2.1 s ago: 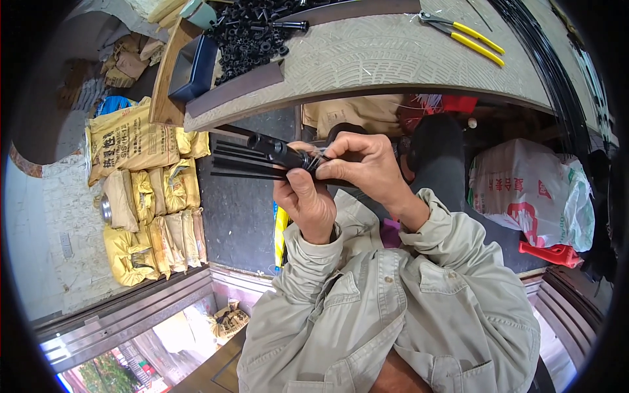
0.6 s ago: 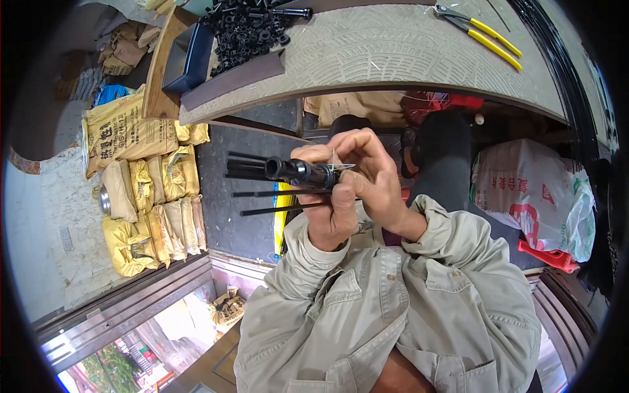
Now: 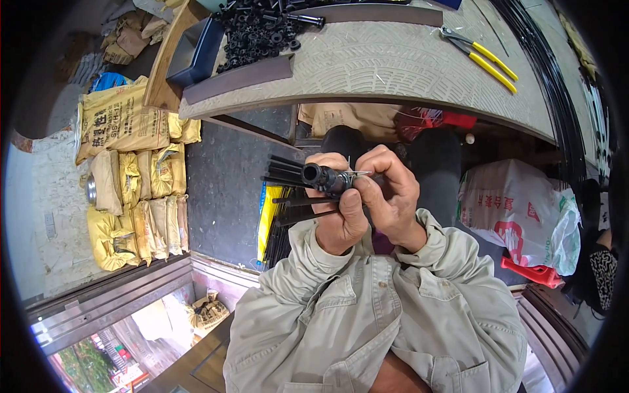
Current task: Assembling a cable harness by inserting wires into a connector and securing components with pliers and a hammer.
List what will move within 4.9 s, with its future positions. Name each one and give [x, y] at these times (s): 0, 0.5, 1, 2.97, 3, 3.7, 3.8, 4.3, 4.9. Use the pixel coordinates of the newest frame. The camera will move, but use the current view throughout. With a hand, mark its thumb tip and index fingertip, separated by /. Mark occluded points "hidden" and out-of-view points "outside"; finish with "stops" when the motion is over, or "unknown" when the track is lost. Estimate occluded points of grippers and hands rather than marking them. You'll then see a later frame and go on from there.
black rod bundle with tubular plastic hub: [336, 183] [328, 176] [323, 176] [352, 185] [354, 184] [375, 204] [379, 217] [356, 179] [361, 184]
yellow-handled end-cutting pliers: [474, 52] [474, 52] [474, 52] [424, 162] [426, 160] [443, 167] [446, 163] [436, 166] [440, 159]
left hand: [359, 191]/[342, 165] [351, 188]/[340, 162] [345, 184]/[330, 161] [380, 182]/[368, 172] [380, 181]/[369, 172] [391, 214]/[392, 196] [380, 230]/[396, 208] [379, 181]/[368, 167] [387, 187]/[376, 185]
right hand: [357, 178]/[362, 174] [350, 181]/[356, 177] [354, 196]/[352, 180] [390, 201]/[391, 184] [395, 200]/[393, 181] [466, 158]/[464, 141] [463, 142]/[457, 122] [444, 151]/[417, 130] [447, 143]/[420, 120]

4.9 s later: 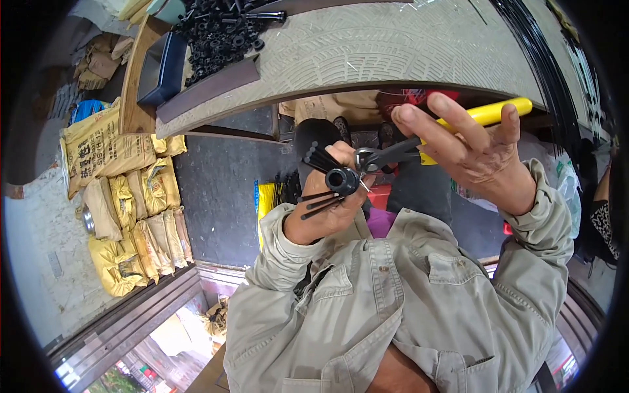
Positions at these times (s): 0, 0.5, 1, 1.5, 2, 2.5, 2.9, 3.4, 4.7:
black rod bundle with tubular plastic hub: [344, 182] [347, 188] [352, 178] [357, 171] [377, 183] [353, 197] [350, 195] [353, 196] [300, 181]
yellow-handled end-cutting pliers: [423, 147] [421, 156] [425, 168] [413, 175] [425, 193] [419, 200] [418, 197] [418, 185] [389, 166]
left hand: [372, 181]/[360, 181] [375, 194]/[361, 177] [371, 180]/[360, 167] [364, 179]/[357, 157] [378, 190]/[366, 157] [375, 234]/[380, 183] [379, 227]/[384, 175] [385, 219]/[380, 172] [340, 175]/[286, 120]
right hand: [430, 126]/[397, 108] [441, 152]/[415, 131] [439, 150]/[416, 137] [419, 154]/[423, 166] [457, 214]/[443, 196] [447, 213]/[437, 186] [442, 219]/[436, 179] [449, 188]/[432, 164] [393, 158]/[386, 142]

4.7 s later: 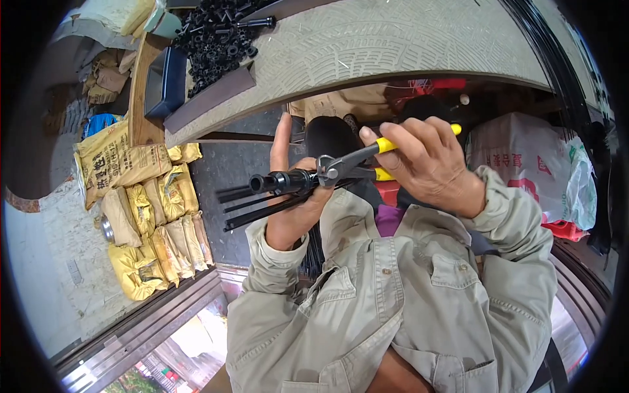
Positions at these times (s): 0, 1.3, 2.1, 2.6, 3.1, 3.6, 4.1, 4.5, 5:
black rod bundle with tubular plastic hub: [299, 182] [305, 172] [301, 137] [286, 154] [280, 156] [278, 155] [308, 141] [295, 138] [315, 139]
yellow-handled end-cutting pliers: [375, 161] [378, 160] [357, 180] [368, 152] [359, 159] [361, 160] outside outside [363, 62]
left hand: [338, 173]/[281, 123] [325, 189]/[327, 142] [271, 143]/[333, 134] [264, 173]/[314, 139] [260, 176]/[310, 140] [269, 171]/[308, 139] [299, 145]/[327, 118] [293, 142]/[314, 119] [308, 145]/[335, 122]
right hand: [391, 152]/[380, 137] [412, 162]/[395, 145] [382, 194]/[382, 223] [402, 169]/[394, 153] [377, 176]/[357, 146] [385, 173]/[361, 139] outside outside [331, 113]/[328, 108]

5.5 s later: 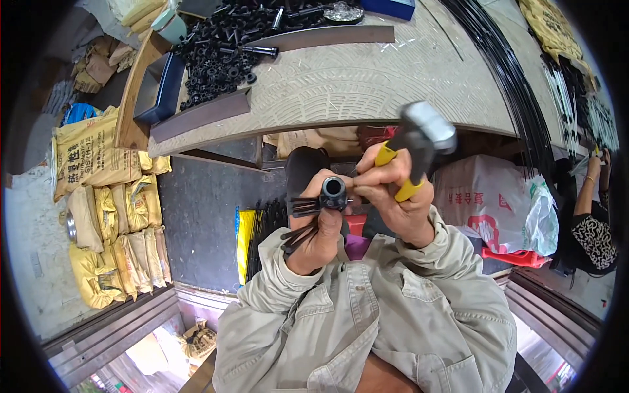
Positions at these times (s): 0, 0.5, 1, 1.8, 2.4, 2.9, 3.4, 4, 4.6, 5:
black rod bundle with tubular plastic hub: [332, 199] [334, 211] [314, 215] [293, 221] [297, 204] [296, 202] [292, 197] [289, 203] [296, 216] [301, 223]
yellow-handled end-cutting pliers: [405, 164] [411, 182] [383, 176] [314, 167] [361, 201] [363, 187] [359, 181] [355, 184] [377, 202] [386, 205]
left hand: [340, 212]/[353, 184] [345, 226]/[353, 193] [328, 227]/[333, 199] [297, 238]/[316, 206] [305, 216]/[319, 190] [296, 216]/[314, 182] [294, 211]/[311, 174] [296, 217]/[300, 178] [298, 239]/[319, 199] [297, 244]/[322, 201]
right hand: [357, 189]/[360, 180] [352, 220]/[355, 206] [331, 222]/[337, 211] [313, 232]/[314, 209] [396, 204]/[381, 189] [404, 182]/[380, 154] [394, 180]/[369, 149] [391, 190]/[377, 171] [408, 225]/[398, 206] [414, 232]/[410, 206]

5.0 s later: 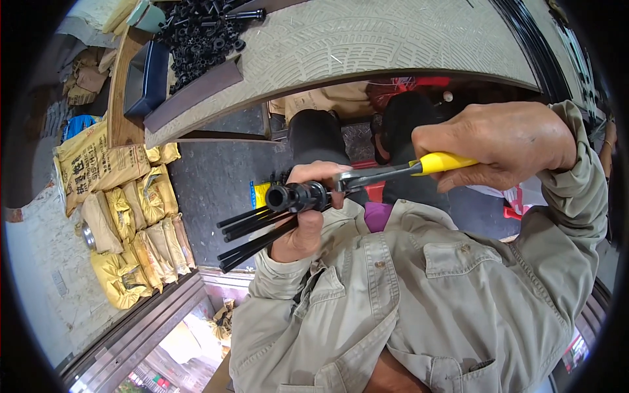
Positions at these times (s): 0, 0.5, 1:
black rod bundle with tubular plastic hub: [311, 196] [259, 180] [276, 166]
yellow-handled end-cutting pliers: [413, 168] [378, 84] [402, 12]
left hand: [307, 223]/[334, 168] [233, 193]/[265, 137] [191, 178]/[203, 151]
right hand: [445, 199]/[438, 167] [402, 113]/[397, 78] [384, 205]/[361, 170]

